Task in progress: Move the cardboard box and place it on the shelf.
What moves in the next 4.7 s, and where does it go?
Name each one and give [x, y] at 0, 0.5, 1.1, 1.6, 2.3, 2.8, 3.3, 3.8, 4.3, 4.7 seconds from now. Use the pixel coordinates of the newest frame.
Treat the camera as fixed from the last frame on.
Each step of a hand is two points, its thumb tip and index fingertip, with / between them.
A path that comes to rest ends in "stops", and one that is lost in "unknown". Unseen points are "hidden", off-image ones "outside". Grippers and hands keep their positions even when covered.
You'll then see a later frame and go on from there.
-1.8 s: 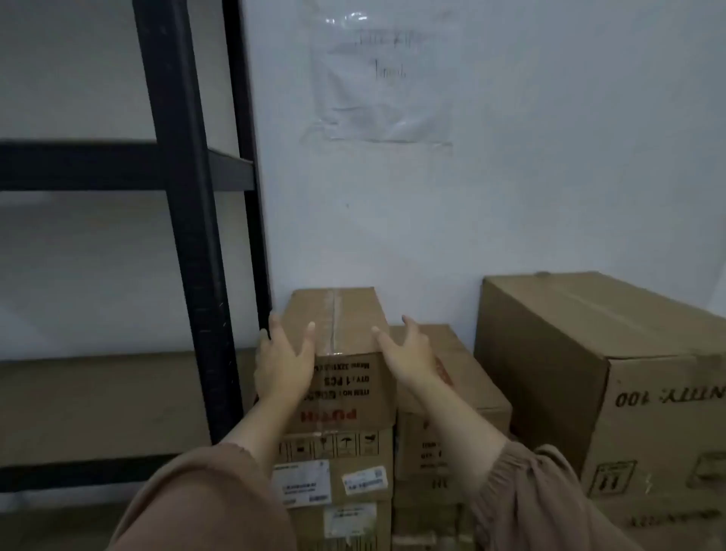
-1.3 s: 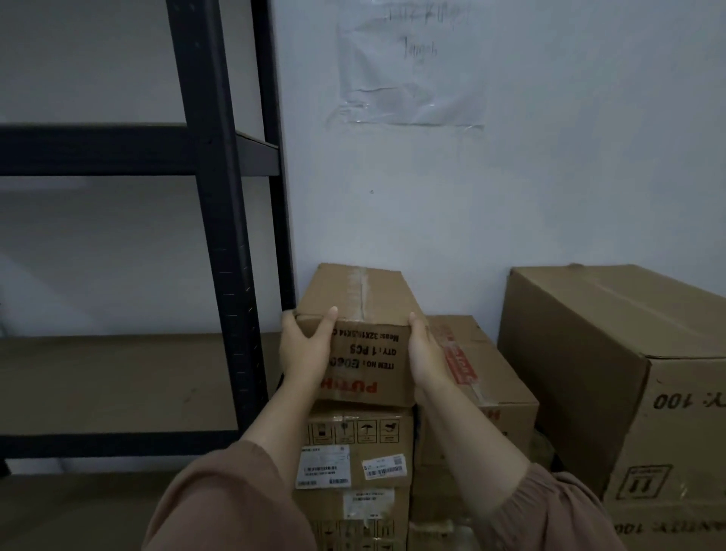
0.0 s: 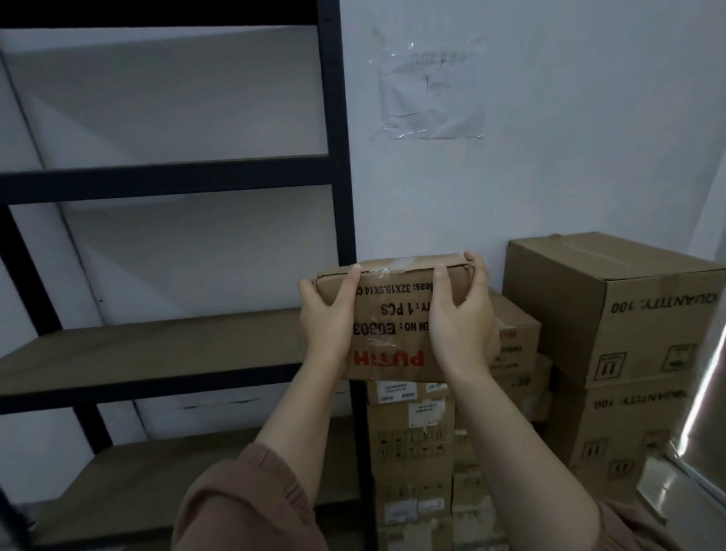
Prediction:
small PUTIH cardboard box: [391, 318] [359, 337] [306, 352] [246, 371] [268, 330] [291, 315] [297, 308] [280, 308] stops
left hand: [355, 265]/[335, 278] [308, 278]/[292, 304] [246, 275]/[223, 315] [145, 322]/[145, 336] [217, 303]/[211, 315] [270, 307]/[254, 297] [275, 297]/[260, 289] [319, 284]/[306, 274] [454, 289]/[439, 282] [472, 293]/[448, 291]
right hand: [445, 264]/[469, 248] [389, 260]/[440, 232] [325, 314]/[379, 265] [255, 335]/[302, 285] [278, 312]/[315, 296] [308, 316]/[325, 301] [309, 306]/[323, 294] [357, 288]/[365, 281] [469, 277]/[478, 269] [487, 289]/[498, 285]

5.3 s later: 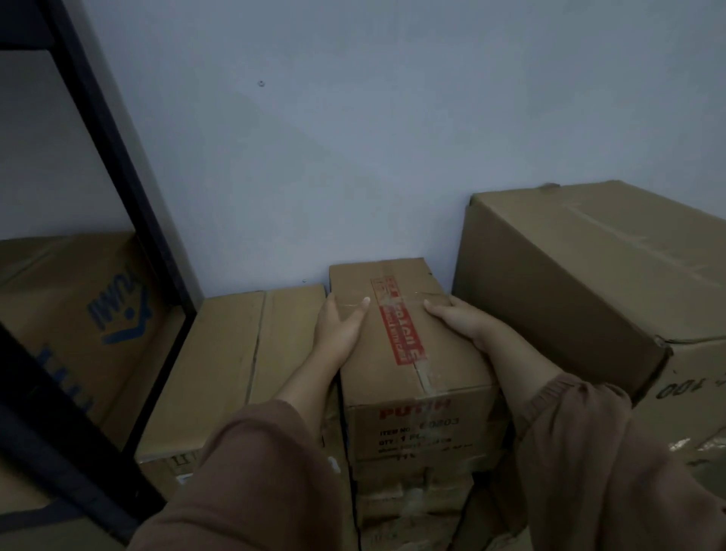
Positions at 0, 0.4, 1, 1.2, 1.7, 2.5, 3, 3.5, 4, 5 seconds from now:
small PUTIH box with red fragile tape: [406, 352] [410, 345] [416, 326] [414, 384] outside hidden hidden outside outside outside
left hand: [375, 293]/[353, 294] [368, 304]/[338, 279] [345, 269]/[319, 229] [314, 318]/[309, 281] outside unknown
right hand: [420, 300]/[423, 304] [429, 290]/[427, 289] [461, 253]/[454, 234] [481, 292]/[457, 259] [328, 457]/[340, 345] unknown

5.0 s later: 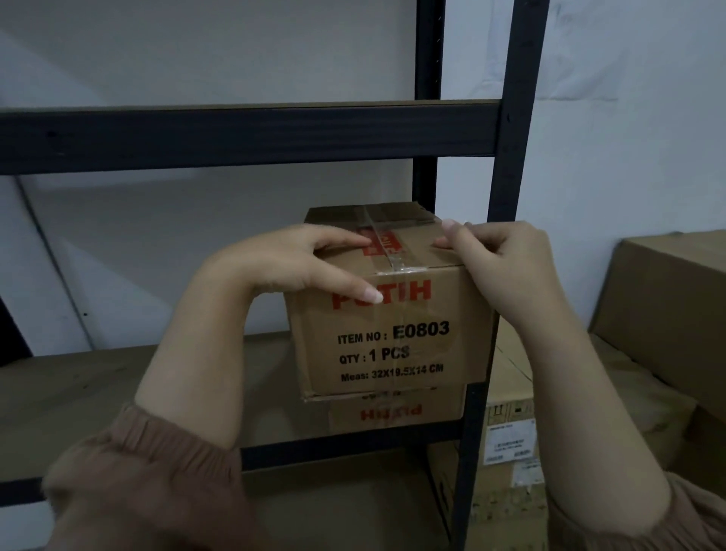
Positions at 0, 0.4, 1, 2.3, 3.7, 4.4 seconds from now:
small PUTIH box with red fragile tape: [388, 307] [383, 283] [381, 278] [558, 255] hidden hidden
large QUANTITY 100 cardboard box: [672, 312] [672, 312] [672, 312] [672, 312] outside outside
left hand: [387, 295]/[382, 239] [388, 264]/[362, 232] [389, 251]/[333, 212] outside outside outside
right hand: [449, 217]/[436, 234] [439, 215]/[434, 239] [435, 214]/[431, 226] outside outside outside

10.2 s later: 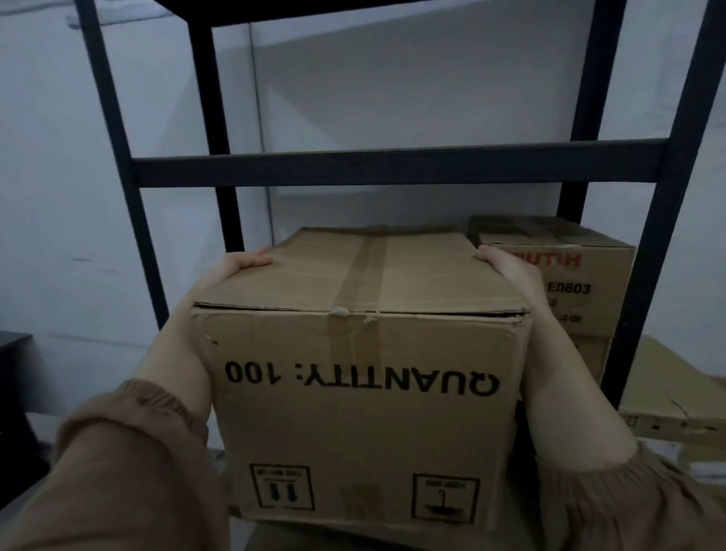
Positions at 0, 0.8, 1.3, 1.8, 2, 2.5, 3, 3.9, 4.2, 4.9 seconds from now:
large QUANTITY 100 cardboard box: hidden [357, 312] [362, 309] [375, 297] [375, 295] [382, 300] [382, 300] hidden hidden hidden

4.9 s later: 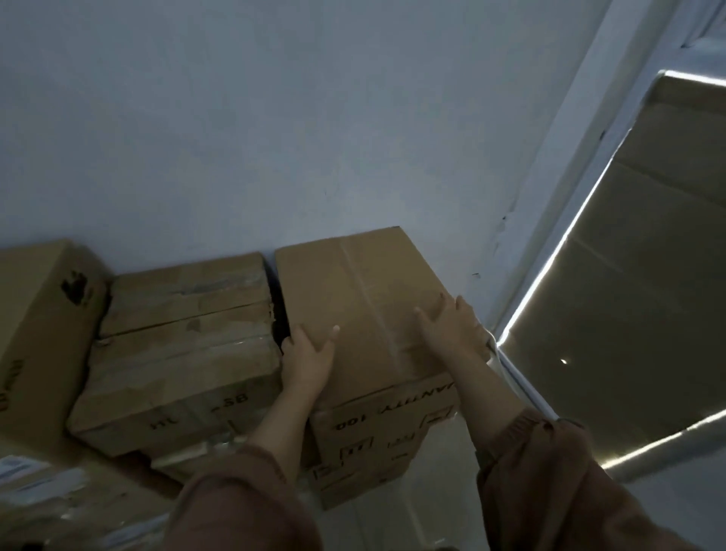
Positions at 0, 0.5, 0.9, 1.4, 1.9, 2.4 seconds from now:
second large QUANTITY 100 cardboard box: [365, 335] [376, 337] [381, 348] [393, 343] [399, 293] [377, 269]
left hand: [337, 325]/[298, 319] [337, 341]/[306, 330] [337, 342]/[300, 338] [345, 341]/[309, 329] [319, 303]/[281, 279] [147, 309]/[118, 243]
right hand: [418, 306]/[450, 292] [416, 312]/[456, 306] [424, 314]/[446, 318] [438, 318]/[446, 313] [465, 266]/[486, 246] [546, 244]/[595, 176]

